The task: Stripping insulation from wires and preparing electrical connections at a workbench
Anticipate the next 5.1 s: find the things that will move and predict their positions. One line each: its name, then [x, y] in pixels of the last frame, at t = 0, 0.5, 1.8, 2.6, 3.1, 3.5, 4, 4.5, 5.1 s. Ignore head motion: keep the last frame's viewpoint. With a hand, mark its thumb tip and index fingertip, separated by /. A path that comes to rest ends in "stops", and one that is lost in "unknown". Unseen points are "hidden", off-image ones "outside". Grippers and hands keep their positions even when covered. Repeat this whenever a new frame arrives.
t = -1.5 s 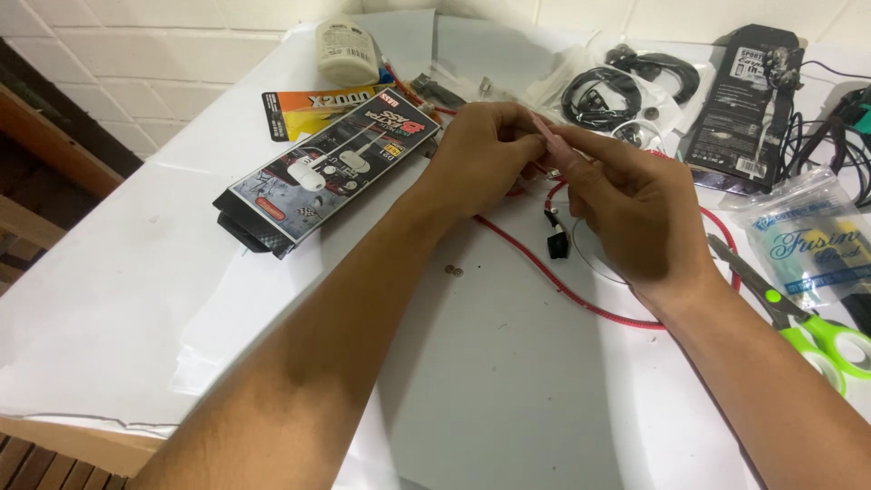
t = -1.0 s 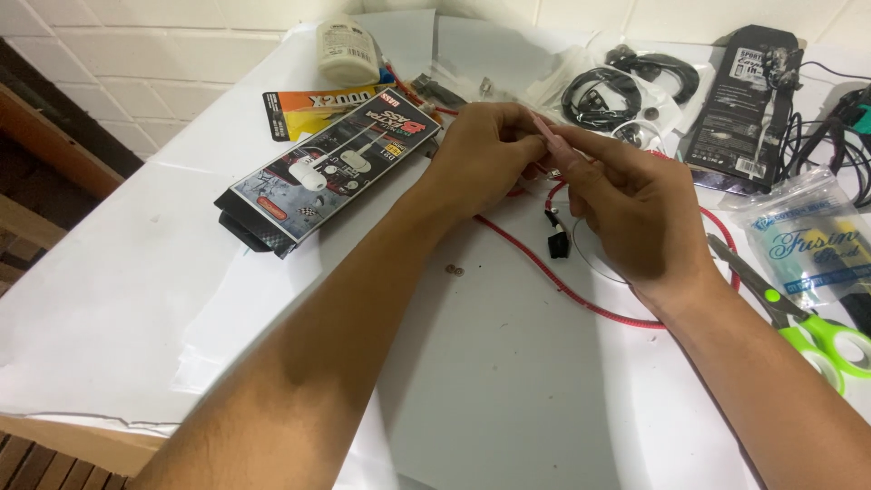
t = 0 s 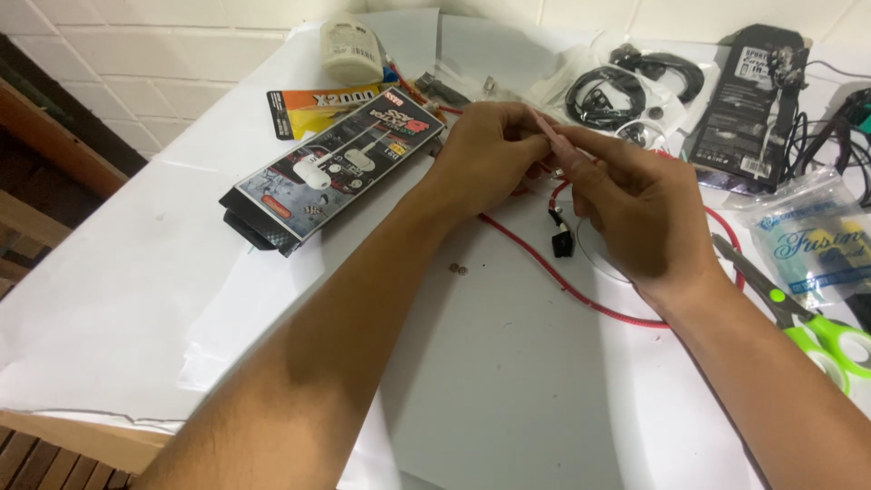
left hand: [551, 140]/[567, 144] [548, 138]/[562, 145] [549, 139]/[564, 144] [544, 139]/[563, 143] [546, 119]/[558, 115] [548, 120]/[560, 119] [553, 121]/[565, 119] [559, 129]/[568, 119] [560, 128]/[567, 117]
right hand: [562, 151]/[546, 122] [564, 153]/[548, 126] [562, 151]/[546, 123] [565, 150]/[549, 124] [577, 139]/[560, 123] stops

